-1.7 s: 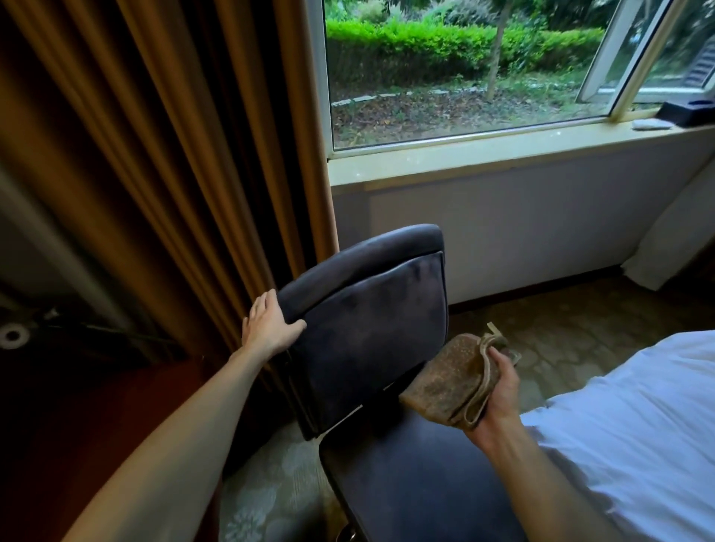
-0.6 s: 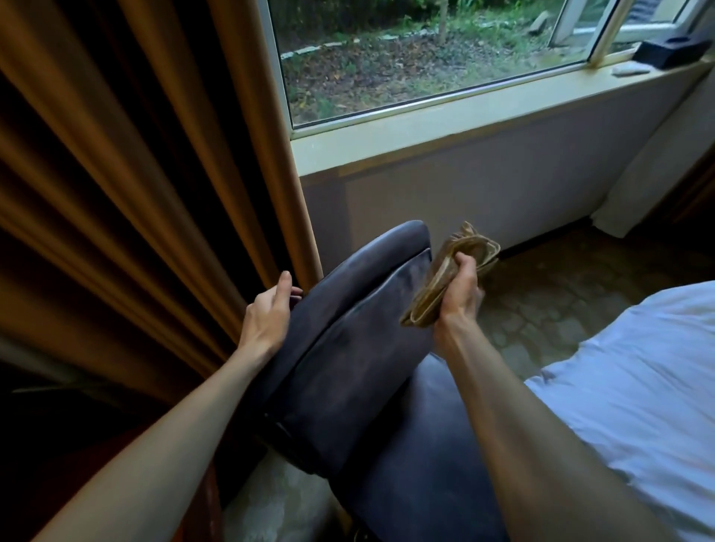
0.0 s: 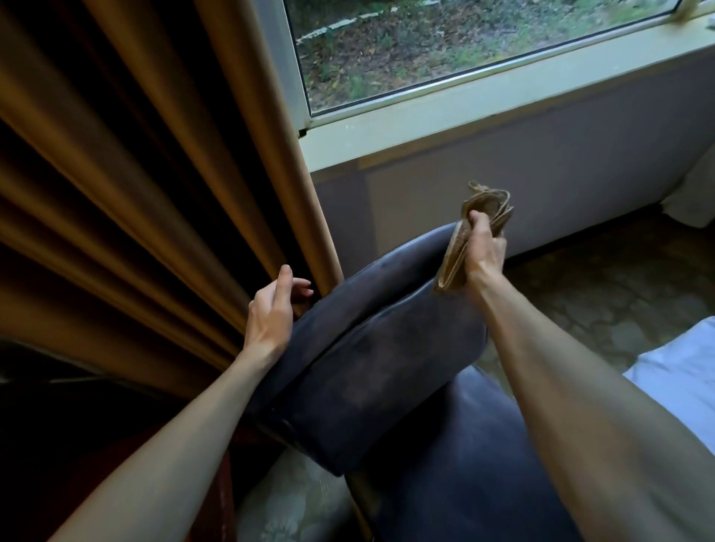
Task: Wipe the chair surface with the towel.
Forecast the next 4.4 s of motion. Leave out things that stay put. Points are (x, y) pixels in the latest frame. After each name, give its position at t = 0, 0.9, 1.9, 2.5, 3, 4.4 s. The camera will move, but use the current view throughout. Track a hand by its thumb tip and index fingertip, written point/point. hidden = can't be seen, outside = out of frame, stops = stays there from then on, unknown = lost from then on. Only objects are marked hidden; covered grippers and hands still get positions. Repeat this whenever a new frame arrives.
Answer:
brown towel: (469, 232) (358, 301) outside outside outside outside
black swivel office chair: (374, 358) (353, 390) outside outside outside outside
left hand: (284, 266)/(312, 286) (233, 288)/(285, 299) outside/(188, 507) outside outside outside
right hand: (476, 203)/(484, 229) (323, 311)/(352, 278) outside outside outside outside

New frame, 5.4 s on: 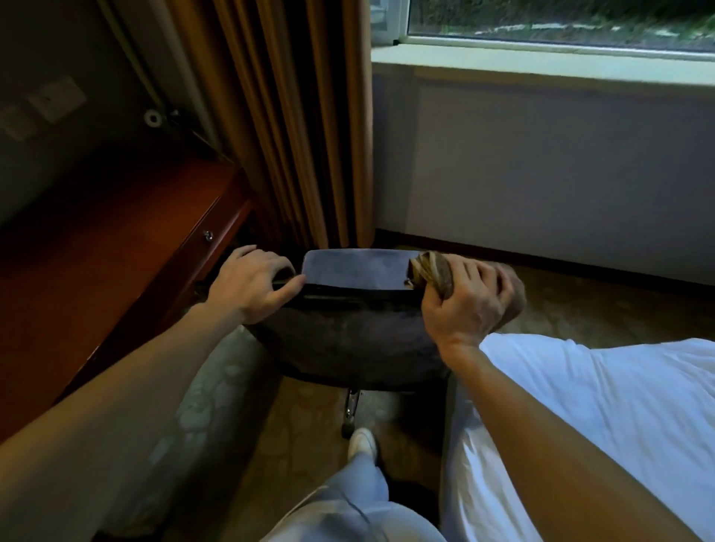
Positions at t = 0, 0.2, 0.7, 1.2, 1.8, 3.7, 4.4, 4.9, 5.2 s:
brown towel: (445, 277) (454, 258) (505, 197) (505, 180) (524, 165) (566, 155) (517, 209) (541, 185) (553, 177)
black swivel office chair: (355, 333) (365, 314) (415, 254) (418, 240) (443, 243) (501, 245) (546, 241) (516, 246) (513, 249)
left hand: (304, 273)/(288, 277) (322, 254)/(304, 261) (398, 210)/(380, 218) (402, 192)/(380, 204) (439, 189)/(411, 195) (488, 186)/(453, 189) (541, 178)/(504, 187) (475, 212)/(459, 216) (454, 234)/(464, 230)
right hand: (436, 277)/(443, 261) (449, 260)/(452, 246) (504, 197)/(504, 192) (503, 181)/(502, 179) (532, 163)/(527, 162) (571, 156)/(551, 143) (497, 251)/(514, 213) (519, 208)/(533, 190) (519, 204)/(539, 174)

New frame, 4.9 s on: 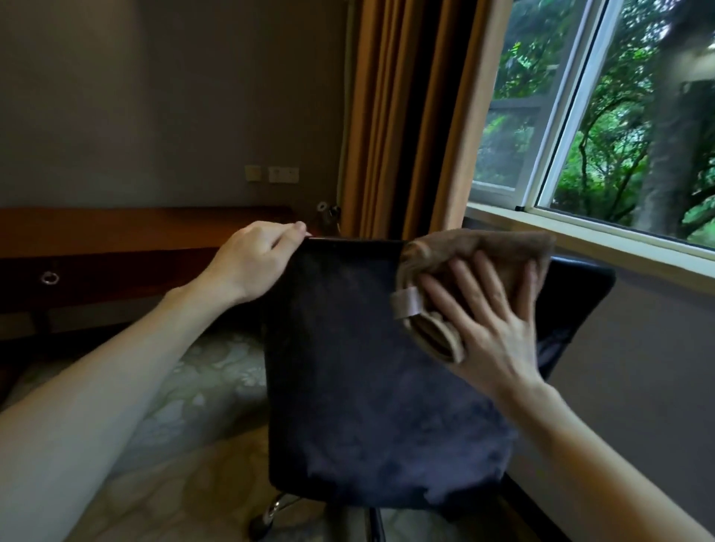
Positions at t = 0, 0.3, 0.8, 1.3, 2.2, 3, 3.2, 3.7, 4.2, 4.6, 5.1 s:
brown towel: (469, 285) (474, 264) (342, 300) (434, 277) (363, 355) (347, 363) (342, 419) (353, 375) (320, 382) (314, 424) (306, 469)
black swivel office chair: (402, 369) (393, 369) (416, 372) (426, 387) (412, 376) (404, 377) (403, 365) (390, 359) (366, 362) (348, 367) (326, 376)
left hand: (299, 217)/(316, 243) (282, 245)/(316, 268) (246, 240)/(319, 280) (312, 196)/(374, 258) (297, 217)/(354, 259) (299, 270)/(336, 279) (296, 276)/(329, 279) (261, 354)/(299, 368) (246, 356)/(295, 371) (236, 355)/(294, 370) (240, 352)/(287, 360)
right hand: (436, 313)/(435, 270) (419, 290)/(435, 236) (302, 341)/(293, 286) (382, 299)/(393, 243) (357, 377)/(344, 335) (310, 394)/(294, 362) (325, 451)/(303, 423) (361, 380)/(347, 349) (296, 411)/(285, 383) (301, 442)/(282, 429) (301, 480)/(278, 471)

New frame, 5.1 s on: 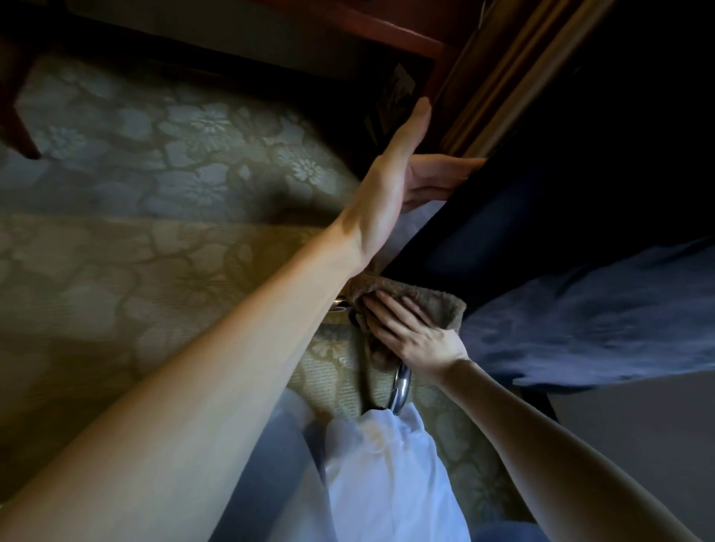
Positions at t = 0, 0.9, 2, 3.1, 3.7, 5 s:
brown towel: (404, 315) (516, 317) hidden hidden outside outside
black swivel office chair: (575, 229) outside outside outside outside outside
left hand: (415, 116)/(481, 169) (510, 108)/(535, 171) unknown
right hand: (394, 323)/(369, 303) (499, 327)/(476, 305) unknown

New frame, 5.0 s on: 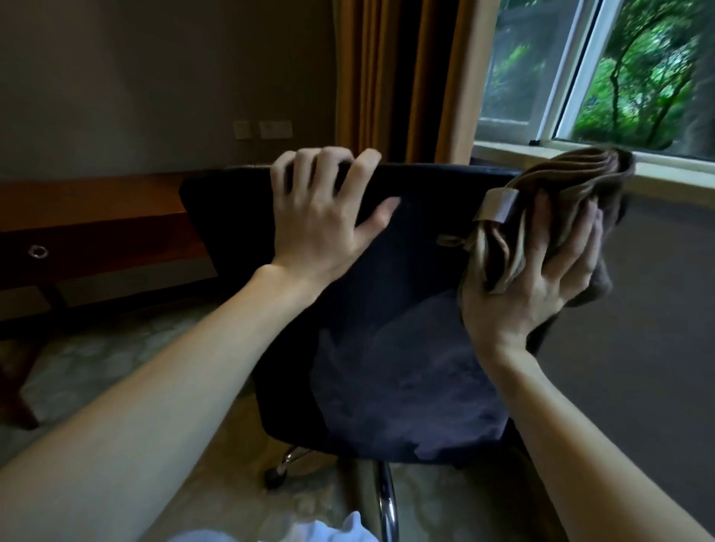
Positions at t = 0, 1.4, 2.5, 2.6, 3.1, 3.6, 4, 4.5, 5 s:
brown towel: (547, 224) (446, 312) (380, 356) (368, 378) (344, 425) (423, 301) (396, 327) (364, 432) (344, 470)
black swivel office chair: (391, 313) (381, 327) (358, 289) (356, 289) (353, 292) (368, 283) (367, 282) (350, 307) (343, 310)
left hand: (384, 188)/(359, 155) (389, 217)/(388, 160) (240, 282)/(246, 283) (241, 283)/(246, 284) (245, 285)/(248, 285) (262, 325)/(264, 328) (265, 330)/(264, 336) (265, 337)/(266, 335) (265, 340)/(269, 337)
right hand: (492, 232)/(546, 199) (407, 335)/(405, 326) (345, 369)/(340, 360) (336, 393)/(327, 384) (313, 442)/(316, 443) (407, 318)/(420, 282) (375, 341)/(382, 320) (350, 449)/(337, 434) (330, 498)/(319, 464)

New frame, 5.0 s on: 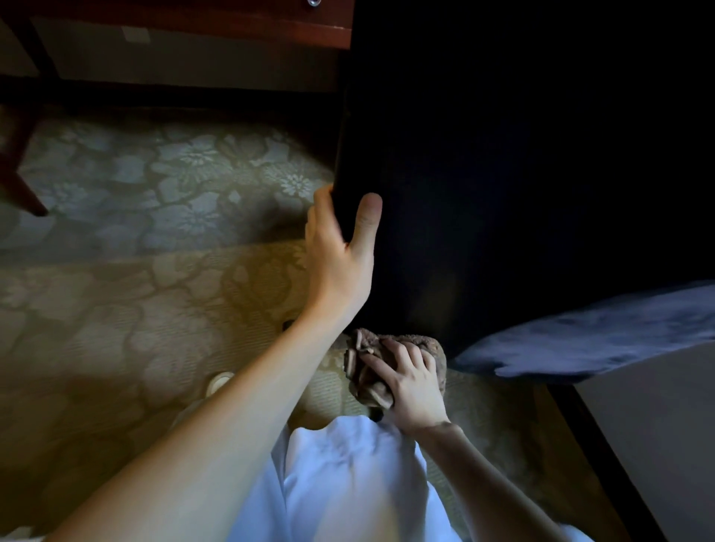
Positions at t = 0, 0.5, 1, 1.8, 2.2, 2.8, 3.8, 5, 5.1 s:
brown towel: (395, 367) (638, 293) outside (491, 316) (412, 345) (368, 347) outside outside outside
black swivel office chair: (520, 179) (604, 142) (600, 159) (593, 134) (526, 158) (550, 141) (674, 196) stops
left hand: (371, 195)/(356, 190) (381, 187)/(362, 192) (381, 183)/(334, 187) (350, 67)/(325, 101) (342, 79)/(315, 103) (364, 89)/(330, 108) (609, 101)/(479, 7) outside outside
right hand: (375, 389)/(366, 353) (575, 312)/(610, 264) outside (471, 321)/(453, 306) (387, 363)/(381, 339) (350, 369)/(351, 337) outside outside outside

